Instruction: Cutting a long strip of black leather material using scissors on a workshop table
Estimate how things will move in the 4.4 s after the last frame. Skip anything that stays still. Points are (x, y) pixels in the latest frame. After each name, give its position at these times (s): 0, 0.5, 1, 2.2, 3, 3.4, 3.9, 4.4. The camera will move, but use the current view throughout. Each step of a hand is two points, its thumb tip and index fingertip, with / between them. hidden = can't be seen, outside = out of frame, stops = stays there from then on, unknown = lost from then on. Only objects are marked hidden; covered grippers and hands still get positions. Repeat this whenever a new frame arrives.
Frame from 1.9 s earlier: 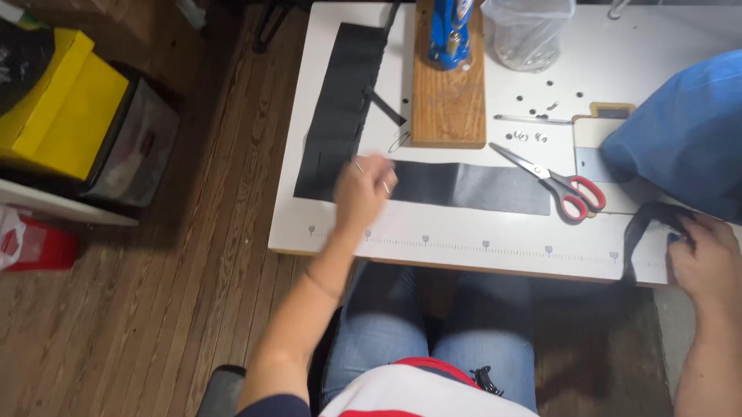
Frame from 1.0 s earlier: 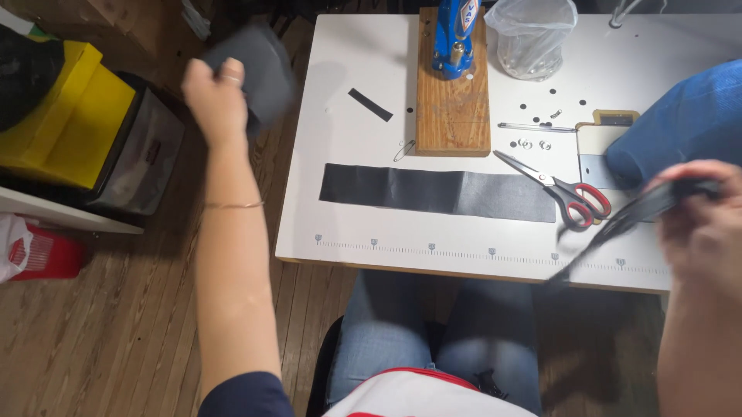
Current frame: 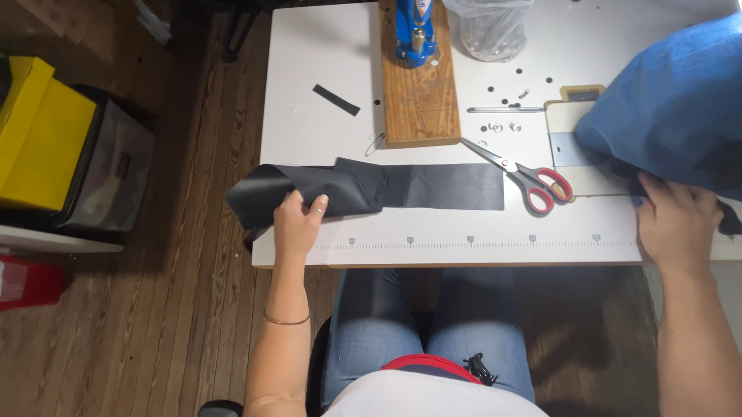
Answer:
wide black leather strip: (296, 191) (232, 212) (183, 233) (333, 274) (374, 246) (425, 152) (425, 176) (435, 217)
narrow black leather strip: (406, 186) (384, 189) (329, 224) (307, 112) stops
scissors with red and gray handles: (519, 171) (519, 171) (519, 171) (519, 171) (519, 171) (519, 171) (519, 171) (527, 184)
thin black strap: (707, 203) (666, 208) stops
left hand: (322, 198)/(303, 217) (212, 207)/(198, 212) (159, 234)/(140, 235) (332, 277)/(334, 257) (346, 153)/(337, 104) (373, 42)/(390, 17) (392, 249)/(406, 270) (434, 324)/(427, 339)
right hand: (648, 205)/(642, 176) (475, 219)/(464, 197) (324, 257)/(306, 239) (372, 296)/(355, 262) (421, 302)/(417, 257) (467, 245)/(483, 200) (567, 223)/(552, 201) (547, 210)/(545, 189)

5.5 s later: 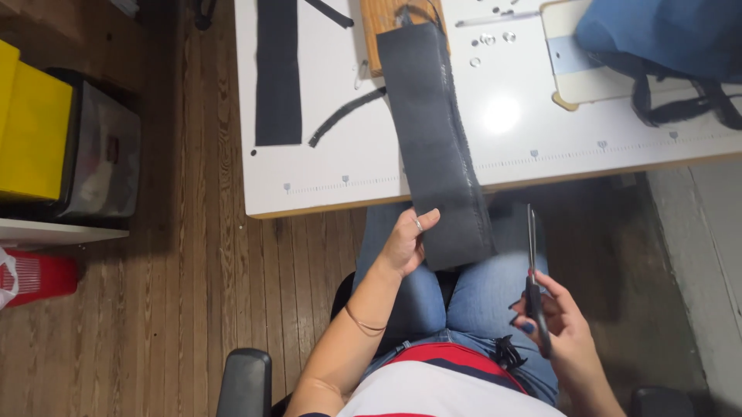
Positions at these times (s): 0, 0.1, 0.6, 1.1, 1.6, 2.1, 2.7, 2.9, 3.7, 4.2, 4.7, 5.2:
wide black leather strip: (435, 148) (429, 147) (435, 218) (427, 133) (414, 89) (411, 84) (424, 128) (428, 131) (424, 136) stops
scissors with red and gray handles: (533, 284) (542, 275) (530, 218) (489, 156) (476, 117) (476, 100) (542, 189) (532, 251) (478, 286) stops
left hand: (439, 213)/(454, 216) (437, 217)/(440, 204) (416, 264)/(402, 212) (405, 15)/(393, 41) (386, 6)/outside (397, 247)/(398, 234) (435, 206)/(439, 205) (441, 204)/(451, 208) (412, 194)/(434, 206) (413, 198)/(435, 208) (414, 199)/(433, 210) (420, 206)/(434, 214)
right hand: (518, 321)/(532, 274) (518, 306)/(536, 271) (471, 272)/(499, 225) (450, 194)/(464, 156) (442, 136)/(460, 109) (438, 113)/(450, 97) (508, 217)/(527, 183) (517, 284)/(528, 238) (477, 321)/(477, 274) (475, 322)/(476, 276) (476, 326)/(477, 277) (474, 320)/(477, 279)

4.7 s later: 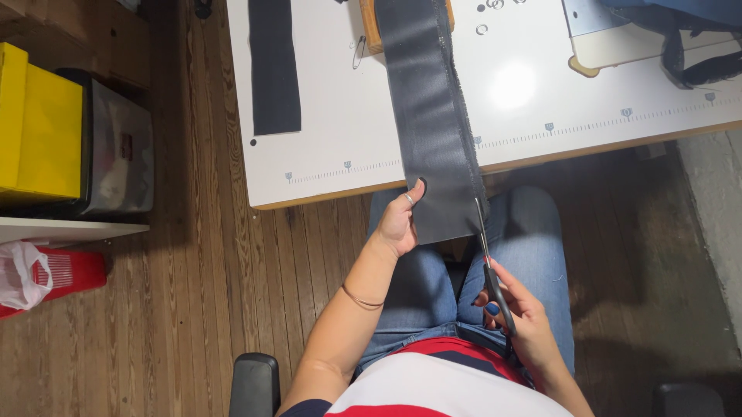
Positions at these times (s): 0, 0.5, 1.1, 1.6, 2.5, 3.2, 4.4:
wide black leather strip: (429, 116) (431, 118) (439, 126) (440, 129) (442, 139) (445, 150) (450, 169)
scissors with red and gray handles: (489, 270) (490, 274) (490, 257) (492, 259) (491, 245) (491, 232) (493, 230)
left hand: (421, 182)/(442, 192) (427, 189)/(443, 197) (436, 203)/(452, 209) (439, 206)/(458, 214) (447, 215)/(456, 222) (451, 224)/(458, 228) (456, 215)/(453, 218)
right hand: (490, 313)/(490, 261) (487, 307)/(490, 264) (487, 295)/(490, 250) (487, 295)/(492, 251) (483, 274)/(491, 233) (485, 271)/(493, 229) (485, 267)/(493, 223)

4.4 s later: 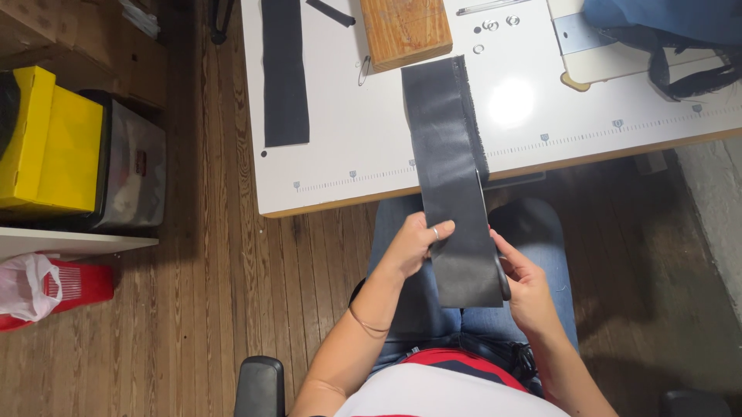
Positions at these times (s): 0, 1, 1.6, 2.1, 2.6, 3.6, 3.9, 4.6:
wide black leather strip: (450, 180) (455, 206) (456, 215) (457, 219) (459, 226) (458, 234) (458, 237) (459, 244)
scissors with red and gray handles: (492, 237) (491, 236) (490, 225) (489, 230) (490, 221) (486, 210) stops
left hand: (456, 223)/(453, 226) (459, 213)/(456, 220) (449, 209)/(448, 217) (445, 212)/(444, 218) (453, 216)/(453, 221) (453, 208)/(450, 205) (453, 212)/(449, 207) (455, 202)/(453, 202)
right hand: (485, 273)/(491, 231) (482, 267)/(491, 230) (484, 260)/(490, 220) (484, 263)/(490, 223) (491, 261)/(490, 217) (483, 246)/(490, 206) (480, 253)/(485, 209) (480, 244)/(488, 200)

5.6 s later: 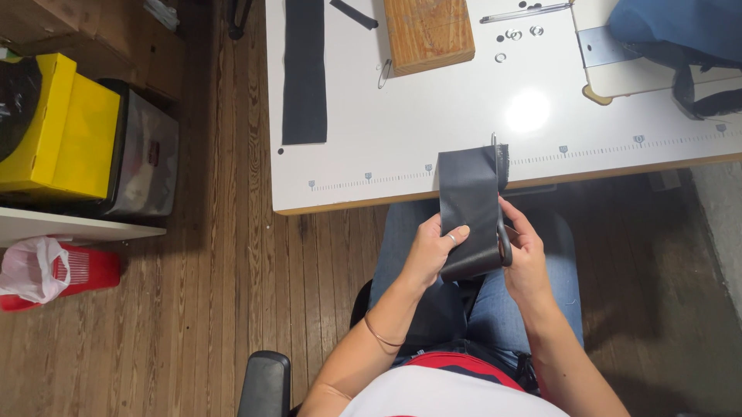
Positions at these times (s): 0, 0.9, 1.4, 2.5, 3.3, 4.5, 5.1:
wide black leather strip: (471, 249) (448, 216) (456, 184) (414, 144) (404, 162) (402, 161) (398, 159)
scissors with red and gray handles: (500, 206) (533, 122) (525, 112) stops
left hand: (470, 222)/(467, 219) (439, 208)/(443, 185) (447, 206)/(447, 152) (352, 162)/(347, 148) (354, 155)/(356, 152) (379, 123)/(364, 126) (361, 109)/(349, 120)
right hand: (488, 237)/(501, 197) (546, 155)/(550, 132) (469, 149)/(455, 145) (468, 125)/(455, 89) (425, 138)/(421, 114) (405, 148)/(410, 139) (420, 184)/(422, 170)

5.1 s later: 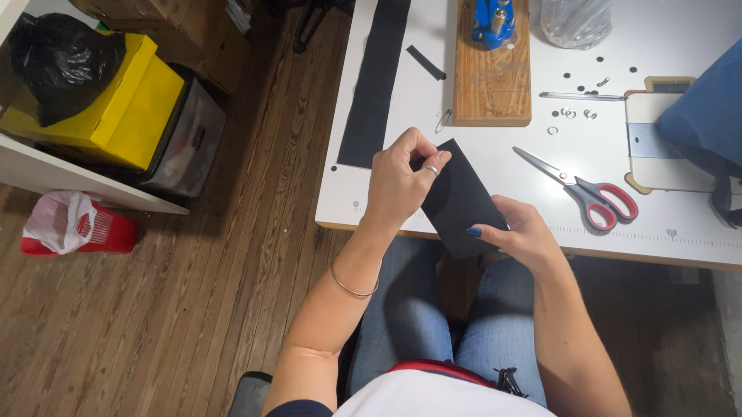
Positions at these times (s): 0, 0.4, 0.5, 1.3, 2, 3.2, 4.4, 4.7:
wide black leather strip: (461, 203) (470, 202) (473, 201) (463, 195) (492, 194) (508, 194) (507, 205) (507, 205)
scissors with red and gray handles: (577, 184) (577, 184) (577, 184) (577, 184) (576, 185) (569, 312) (527, 303) (528, 304)
left hand: (445, 155)/(431, 161) (431, 148)/(416, 134) (430, 150)/(420, 131) (418, 214)/(425, 176) (476, 221)/(497, 208) (513, 207)/(528, 159) (511, 218)/(527, 169) (511, 219)/(527, 171)
right hand: (472, 229)/(476, 216) (499, 229)/(512, 200) (514, 225)/(537, 192) (505, 152)/(504, 140) (607, 210)/(595, 193) (565, 343)/(573, 304) (523, 331)/(528, 294) (521, 330)/(526, 294)

